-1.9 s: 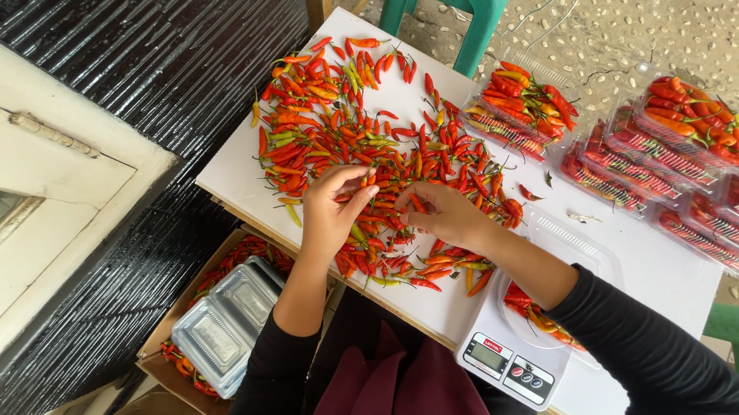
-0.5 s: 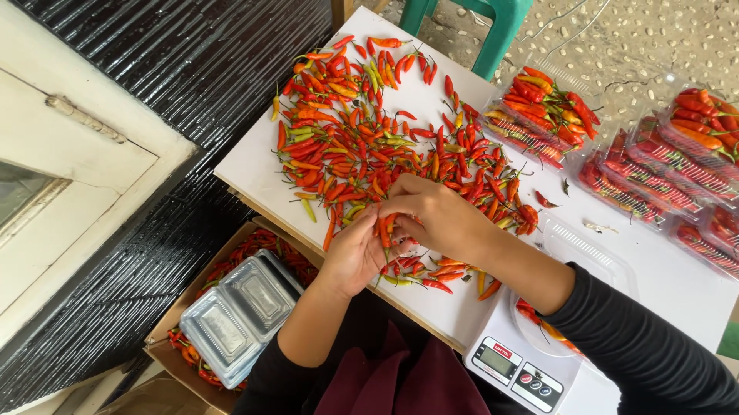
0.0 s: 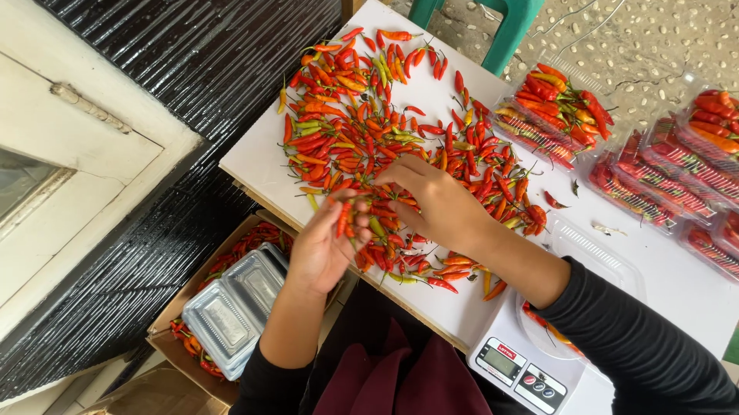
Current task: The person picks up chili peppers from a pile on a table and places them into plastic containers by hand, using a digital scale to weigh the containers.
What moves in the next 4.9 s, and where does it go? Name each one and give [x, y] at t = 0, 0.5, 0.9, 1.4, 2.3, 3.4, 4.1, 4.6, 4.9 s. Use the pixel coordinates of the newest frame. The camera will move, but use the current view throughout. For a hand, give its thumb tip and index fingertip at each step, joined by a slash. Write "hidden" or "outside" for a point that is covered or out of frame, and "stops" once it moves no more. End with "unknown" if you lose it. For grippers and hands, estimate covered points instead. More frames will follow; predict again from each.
handful of chili peppers: [344, 219] [308, 214] [322, 212] [327, 219] [310, 215] [319, 228] [294, 223] [287, 216] [284, 217]
long orange chili pepper: hidden hidden hidden hidden hidden [334, 226] [325, 205] [307, 206] [303, 207]
left hand: [339, 205]/[355, 193] [298, 203]/[308, 191] [315, 204]/[323, 187] [327, 207]/[328, 190] [304, 209]/[307, 190] [342, 234]/[325, 220] [321, 231]/[311, 220] [308, 218]/[300, 207] [303, 216]/[295, 208]
right hand: [395, 201]/[378, 185] [367, 218]/[364, 216] [381, 197]/[368, 202] [383, 216]/[377, 204] [364, 201]/[355, 196] [363, 188]/[357, 187] [370, 217]/[363, 198] [351, 202]/[352, 189] [346, 212]/[346, 198]

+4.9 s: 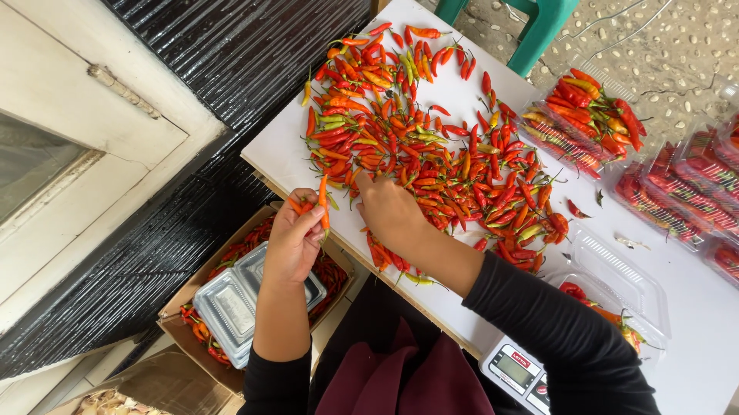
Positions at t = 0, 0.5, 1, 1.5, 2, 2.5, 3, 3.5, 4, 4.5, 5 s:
handful of chili peppers: [304, 209] [301, 209] [386, 225] [553, 298] [638, 338] [651, 361] [599, 340] [556, 290] [555, 296] [560, 294] [565, 299]
small bunch of red and green chilies: hidden hidden [525, 236] [676, 366] [688, 367] [697, 382] [673, 400] [721, 359] [687, 332] [658, 309] [673, 310]
long orange chili pepper: [323, 201] [322, 201] [405, 223] [574, 309] [663, 338] [649, 365] [619, 363] [656, 313] [627, 317] [602, 297] [602, 297]
left hand: [323, 210]/[315, 201] [321, 212]/[313, 202] [405, 233]/[402, 219] [579, 318]/[572, 299] [670, 363]/[663, 346] [670, 384]/[676, 372] [621, 363]/[624, 350] [575, 298]/[578, 291] [569, 306]/[579, 300] [576, 307]/[587, 299] [576, 312]/[592, 302]
right hand: [365, 207]/[366, 193] [369, 204]/[368, 191] [518, 214]/[492, 200] [692, 356]/[641, 314] [672, 357]/[652, 332] [663, 370]/[662, 358] [635, 378]/[637, 365] [688, 337]/[694, 332] [671, 330]/[677, 314] [643, 306]/[640, 299] [649, 306]/[634, 300]

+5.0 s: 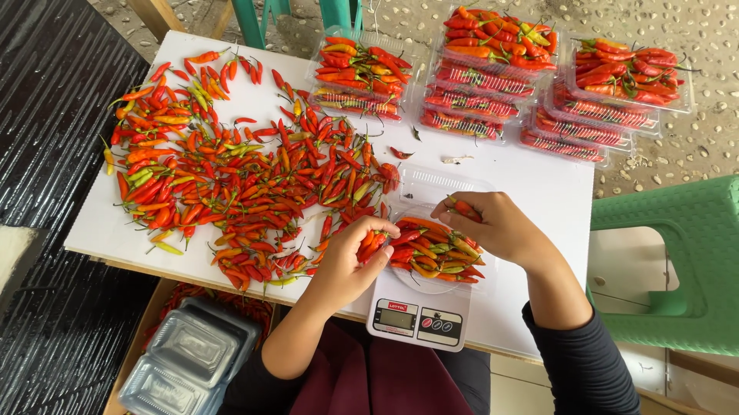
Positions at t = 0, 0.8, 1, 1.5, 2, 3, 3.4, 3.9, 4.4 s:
handful of chili peppers: [372, 243] [371, 242] [388, 239] [403, 243] [424, 270] [419, 278] [413, 276] [409, 275] [406, 275]
small bunch of red and green chilies: [464, 209] [444, 224] [443, 230] [454, 238] [489, 258] [498, 280] [503, 283] [505, 279] [478, 274]
left hand: [386, 249]/[393, 235] [391, 241]/[395, 228] [414, 236]/[416, 220] [429, 244]/[429, 235] [437, 274]/[442, 265] [428, 281]/[441, 273] [425, 279]/[436, 268] stops
right hand: [443, 215]/[439, 215] [425, 229]/[415, 219] [425, 241]/[415, 234] [434, 251]/[425, 240] [468, 270]/[457, 259] [470, 283]/[467, 270] [483, 285]/[483, 279] [488, 279]/[491, 277] [459, 278]/[459, 272]

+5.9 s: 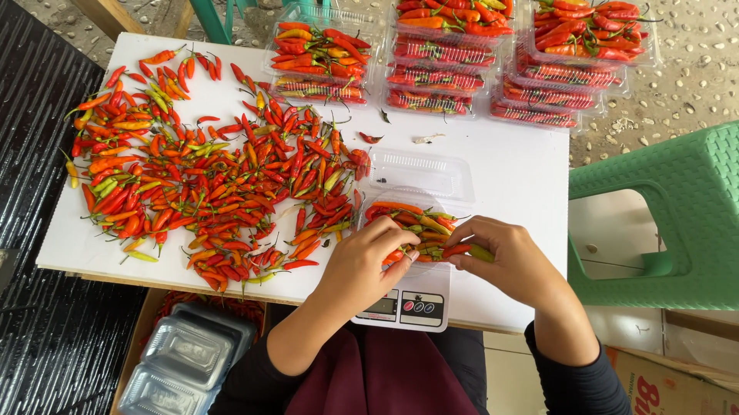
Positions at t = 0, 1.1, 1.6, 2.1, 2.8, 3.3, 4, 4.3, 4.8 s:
handful of chili peppers: [394, 256] [359, 243] [360, 248] [392, 262] [370, 254] [361, 252] [337, 248] [336, 246] [343, 247]
small bunch of red and green chilies: [469, 250] [455, 245] [444, 246] [475, 245] [481, 241] [485, 239] [432, 233] [400, 242] [390, 246]
left hand: [410, 253]/[418, 243] [381, 235]/[386, 229] [385, 241]/[390, 232] [417, 261]/[416, 249] [396, 253]/[394, 243] [386, 249]/[386, 239] [359, 240]/[362, 229] stops
right hand: [454, 259]/[450, 248] [431, 257]/[432, 246] [425, 257]/[422, 244] [445, 263]/[442, 246] [459, 264]/[452, 256] [478, 251]/[456, 229] [414, 238]/[420, 229] [392, 249]/[395, 235] [393, 249]/[390, 233]

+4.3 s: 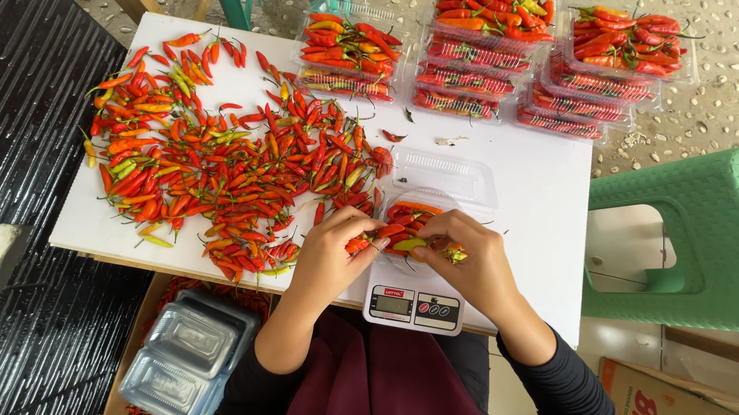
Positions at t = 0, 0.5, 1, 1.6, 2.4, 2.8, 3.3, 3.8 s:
handful of chili peppers: [359, 243] [365, 245] [361, 246] [365, 239] [370, 239] [372, 243] [348, 224] [350, 227]
left hand: [382, 238]/[384, 228] [386, 240]/[388, 228] [389, 238]/[395, 230] [382, 236]/[387, 225] [385, 242]/[387, 222] [394, 262]/[392, 239] [361, 223]/[369, 217] [358, 231]/[370, 209]
right hand: [416, 250]/[420, 236] [416, 250]/[415, 233] [439, 236]/[451, 212] [406, 230]/[403, 226] [396, 237]/[386, 225] [403, 250]/[392, 244] [430, 220]/[426, 209] [429, 215]/[429, 211]

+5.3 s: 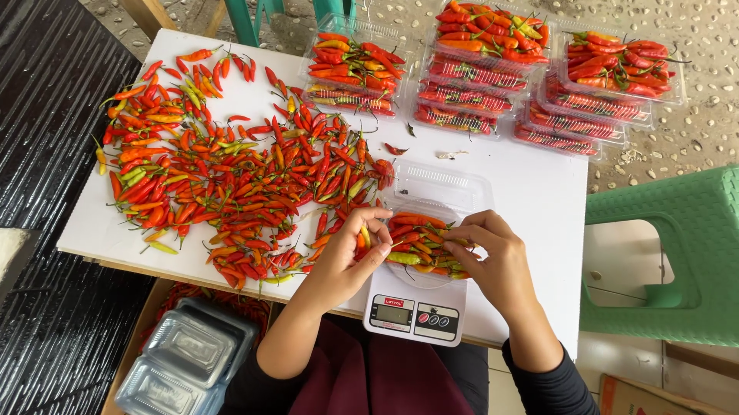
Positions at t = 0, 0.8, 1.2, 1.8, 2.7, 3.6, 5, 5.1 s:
handful of chili peppers: [363, 240] [377, 248] [361, 242] [376, 241] [403, 255] [403, 247] hidden hidden
left hand: [385, 247]/[389, 217] [398, 260]/[407, 229] [374, 257]/[386, 223] [379, 260]/[398, 223] [414, 271]/[426, 218] [382, 257]/[419, 227] [428, 277]/[437, 247] [423, 277]/[432, 243]
right hand: [447, 242]/[447, 236] [484, 251]/[483, 248] [505, 254]/[500, 251] [460, 246]/[458, 243] [447, 269]/[451, 258] [475, 266]/[480, 254] [463, 255]/[461, 243] [460, 256]/[455, 248]

